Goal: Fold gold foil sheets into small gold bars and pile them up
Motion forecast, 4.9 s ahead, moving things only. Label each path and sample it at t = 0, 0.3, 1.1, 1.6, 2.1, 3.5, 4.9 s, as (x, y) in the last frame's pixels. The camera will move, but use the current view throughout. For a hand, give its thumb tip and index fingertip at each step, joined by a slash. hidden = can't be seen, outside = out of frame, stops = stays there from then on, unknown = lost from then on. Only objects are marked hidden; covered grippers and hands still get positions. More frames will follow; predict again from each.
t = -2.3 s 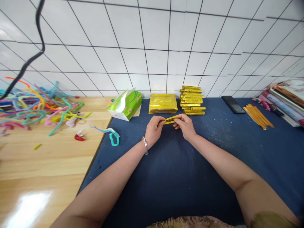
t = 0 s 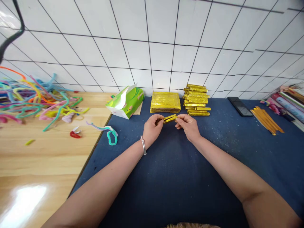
folded gold foil bar: (169, 118) (169, 119) (170, 119) (171, 120) (171, 120) (169, 121) (167, 125)
right hand: (178, 119)/(177, 118) (178, 118)/(177, 119) (178, 119)/(177, 120) (178, 120)/(178, 121) (179, 120)/(179, 121) (177, 123)/(176, 116) (179, 125)/(173, 125)

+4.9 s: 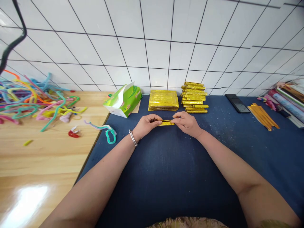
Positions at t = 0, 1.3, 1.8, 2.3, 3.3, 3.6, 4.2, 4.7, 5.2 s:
left hand: (162, 122)/(163, 121) (164, 127)/(163, 123) (164, 126)/(164, 122) (163, 126)/(164, 123) (164, 127)/(165, 127) (165, 129)/(167, 127) (163, 128)/(164, 128) (157, 125)/(157, 121) (156, 123)/(157, 122)

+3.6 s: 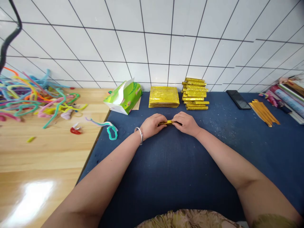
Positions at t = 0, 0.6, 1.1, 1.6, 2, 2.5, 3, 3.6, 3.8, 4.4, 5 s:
left hand: (166, 125)/(168, 123) (164, 124)/(164, 124) (158, 121)/(158, 118) (157, 120)/(158, 118) (157, 120)/(157, 119) (165, 123)/(165, 120) (165, 123)/(165, 119) (165, 126)/(166, 122) stops
right hand: (174, 123)/(171, 122) (175, 123)/(173, 123) (178, 119)/(175, 119) (176, 121)/(173, 117) (176, 121)/(173, 119) (174, 121)/(171, 118) (177, 118)/(173, 116) (176, 122)/(171, 123) stops

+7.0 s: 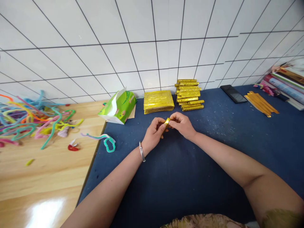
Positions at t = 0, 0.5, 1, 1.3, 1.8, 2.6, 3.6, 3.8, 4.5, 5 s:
left hand: (167, 125)/(166, 123) (167, 126)/(165, 123) (166, 126)/(165, 124) (166, 126)/(164, 123) (165, 124)/(163, 123) (163, 126)/(162, 125) (162, 131)/(164, 127) (162, 131)/(163, 127) (162, 130)/(163, 128) (160, 130)/(160, 129)
right hand: (169, 122)/(170, 121) (169, 122)/(169, 122) (170, 122)/(168, 122) (171, 121)/(167, 123) (170, 121)/(169, 119) (169, 126)/(166, 117) (167, 129)/(163, 126) (167, 129)/(164, 126) (169, 127)/(166, 128) (169, 129)/(167, 129)

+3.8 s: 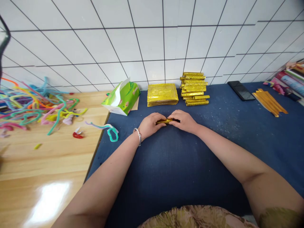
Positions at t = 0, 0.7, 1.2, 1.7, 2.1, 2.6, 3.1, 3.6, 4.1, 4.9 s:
left hand: (165, 124)/(167, 121) (165, 124)/(166, 122) (164, 124)/(164, 123) (155, 120)/(154, 117) (155, 120)/(154, 118) (155, 119)/(154, 118) (157, 123)/(156, 120) stops
right hand: (171, 123)/(167, 120) (173, 121)/(169, 121) (173, 123)/(170, 123) (175, 120)/(173, 118) (175, 119)/(173, 120) (175, 119)/(174, 119) (174, 122)/(173, 121) (174, 121)/(173, 121) (174, 119)/(173, 118) (174, 119)/(171, 116)

